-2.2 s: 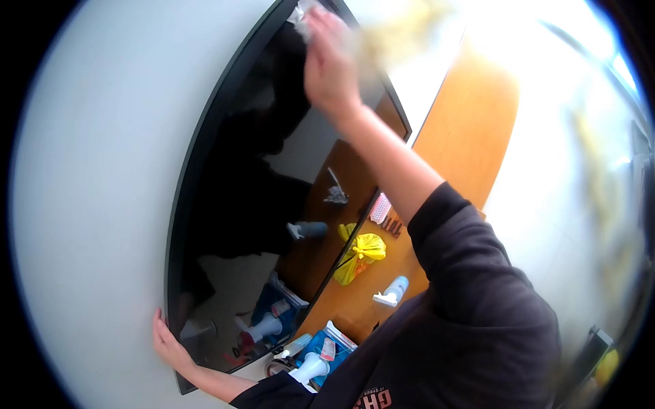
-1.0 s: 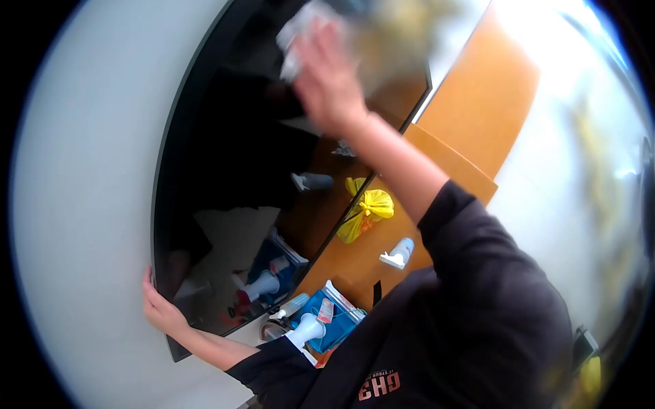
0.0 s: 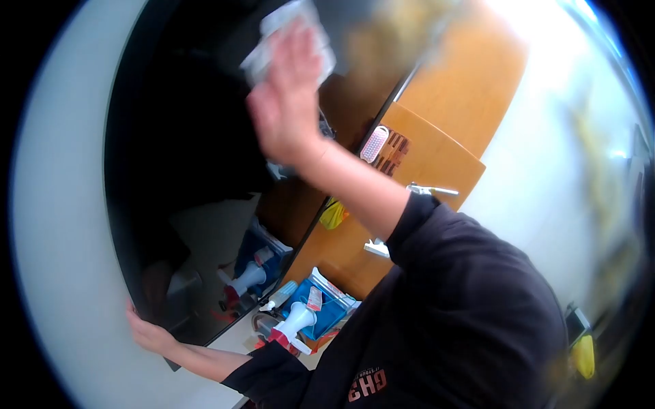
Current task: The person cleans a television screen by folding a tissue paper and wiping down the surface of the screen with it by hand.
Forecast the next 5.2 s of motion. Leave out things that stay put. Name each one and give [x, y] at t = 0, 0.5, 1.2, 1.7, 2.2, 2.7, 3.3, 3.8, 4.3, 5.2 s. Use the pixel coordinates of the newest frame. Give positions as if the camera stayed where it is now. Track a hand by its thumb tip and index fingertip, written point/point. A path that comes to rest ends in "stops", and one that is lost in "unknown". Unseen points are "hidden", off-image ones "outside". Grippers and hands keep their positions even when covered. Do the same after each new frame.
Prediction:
white tissue paper: [289, 46] hidden hidden [240, 224] [261, 93] [308, 35] [291, 128] [341, 85] [372, 62] [390, 66]
left hand: [127, 314]/[126, 299] [131, 318]/[131, 299] [126, 313]/[129, 293] [127, 311]/[126, 295] [127, 311]/[126, 296] [126, 313]/[125, 297] [127, 313]/[126, 299] [128, 317]/[125, 305] [126, 322]/[122, 313] [125, 325]/[123, 317]
right hand: [259, 96]/[273, 36] [273, 58]/[276, 8] [200, 146]/[170, 112] [251, 252]/[227, 246] [256, 128]/[258, 86] [290, 79]/[308, 35] [289, 160]/[284, 127] outside [380, 44]/[394, 38] [393, 65]/[397, 57]

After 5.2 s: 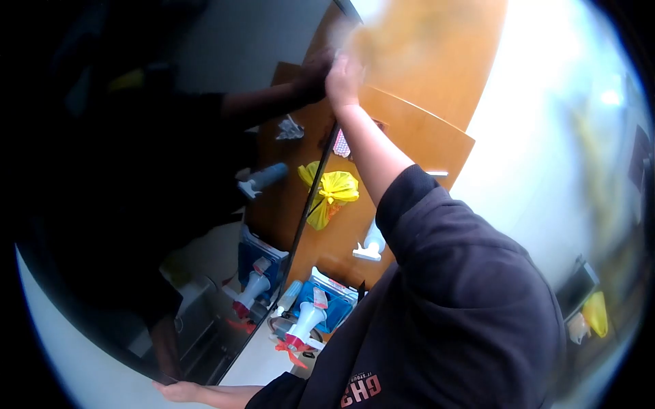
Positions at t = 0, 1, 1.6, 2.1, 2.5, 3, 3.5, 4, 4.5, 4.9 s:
white tissue paper: [339, 55] [308, 68] [295, 108] [227, 176] [320, 132] [248, 139] [326, 120] [119, 197] [300, 65] [154, 47]
right hand: [342, 54]/[346, 42] [299, 104]/[303, 66] [278, 143]/[288, 110] [240, 195]/[226, 192] [314, 131]/[314, 128] [254, 147]/[253, 147] [324, 123]/[326, 121] [138, 214]/[118, 223] [313, 47]/[314, 37] unknown

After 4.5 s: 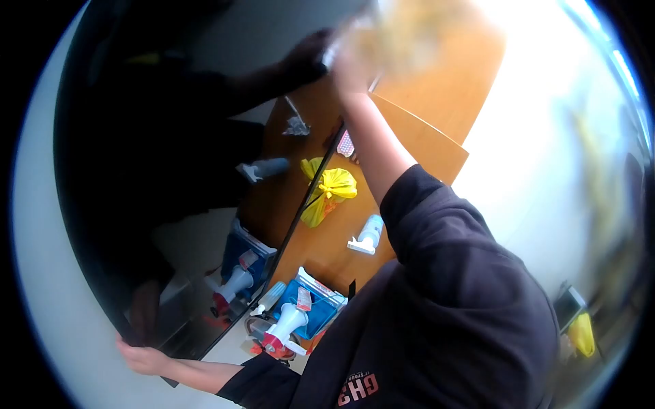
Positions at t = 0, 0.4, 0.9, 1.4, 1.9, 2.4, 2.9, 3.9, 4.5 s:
white tissue paper: [332, 54] outside [377, 30] [356, 99] hidden hidden hidden [162, 323] [155, 319]
left hand: [120, 346]/[116, 332] [120, 345]/[116, 334] [118, 352]/[112, 346] [118, 356]/[111, 349] [120, 356]/[110, 350] [119, 352]/[113, 346] [121, 345]/[118, 328] [159, 378]/[155, 371] [152, 375]/[146, 369]
right hand: [346, 40]/[347, 33] outside [367, 41]/[368, 36] [367, 86]/[369, 82] [374, 77]/[376, 72] [371, 71]/[374, 65] [255, 12]/outside [182, 329]/[162, 333] [173, 313]/[149, 327]

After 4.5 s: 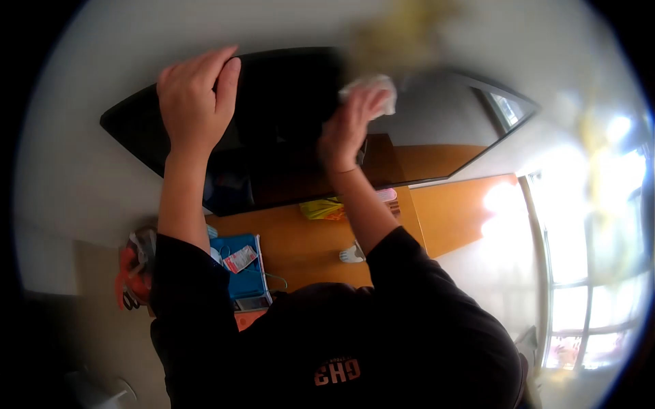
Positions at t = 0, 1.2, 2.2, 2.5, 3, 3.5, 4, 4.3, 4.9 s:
white tissue paper: [370, 94] [177, 169] [250, 114] [191, 116] [399, 116] [358, 123] [301, 163] [382, 139] [351, 126]
left hand: [234, 60]/[235, 49] [160, 176]/[149, 176] [300, 110]/[268, 92] [198, 119]/[170, 114] [409, 129]/[415, 111] [401, 110]/[389, 95] [323, 148]/[289, 156] [409, 146]/[388, 133] [382, 131]/[355, 115]
right hand: [343, 111]/[356, 82] [444, 84]/[433, 72] [456, 59]/[449, 65] [454, 62]/[448, 66] [458, 75]/[451, 74] [455, 74]/[448, 71] [456, 76]/[447, 74] [459, 74]/[446, 66] [461, 70]/[449, 63]

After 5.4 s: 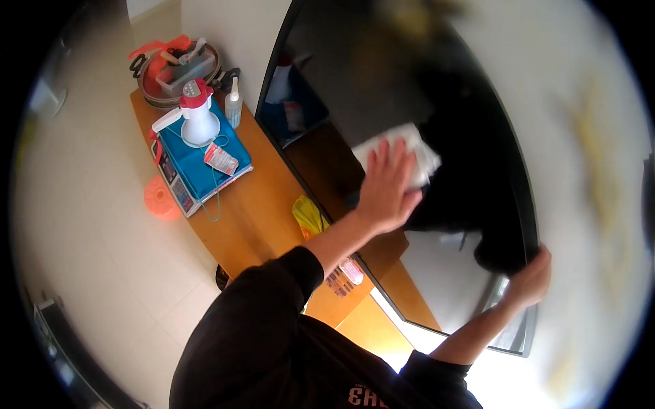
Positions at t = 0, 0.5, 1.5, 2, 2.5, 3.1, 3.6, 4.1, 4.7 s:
white tissue paper: [399, 155] [368, 111] [423, 174] [448, 209] [423, 206] [419, 202] [382, 212] [403, 233] [401, 241]
left hand: [421, 191]/[411, 149] [388, 143]/[378, 106] [391, 13]/outside [493, 226]/[506, 219] [415, 214]/[420, 209] [421, 201]/[419, 192] [382, 221]/[379, 215] [402, 240]/[399, 236] [404, 244]/[397, 240]
right hand: [547, 253]/[539, 244] [546, 251]/[539, 245] [548, 253]/[535, 247] [544, 263]/[534, 251] [533, 267]/[528, 254] [535, 262]/[529, 252] [531, 259]/[541, 241] [541, 252]/[547, 235] [525, 264]/[517, 260]

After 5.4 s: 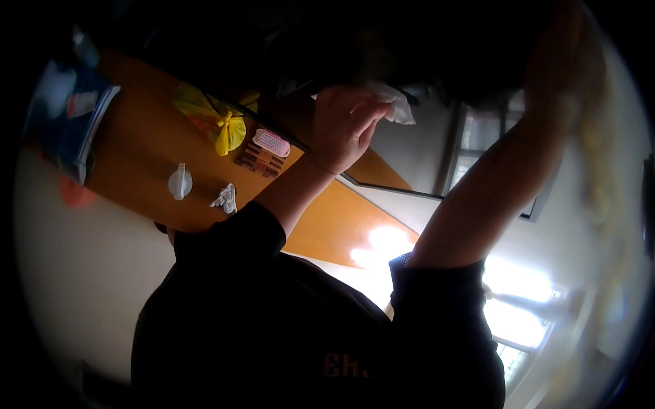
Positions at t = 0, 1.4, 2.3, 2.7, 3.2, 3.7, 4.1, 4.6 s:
white tissue paper: [383, 100] [262, 54] [328, 99] [268, 80] [229, 64] [194, 33] outside hidden
left hand: [376, 110]/[388, 109] [258, 54]/[254, 49] [324, 104]/[325, 98] [267, 78]/[262, 72] [218, 61]/[212, 56] [186, 34]/[178, 26] outside unknown

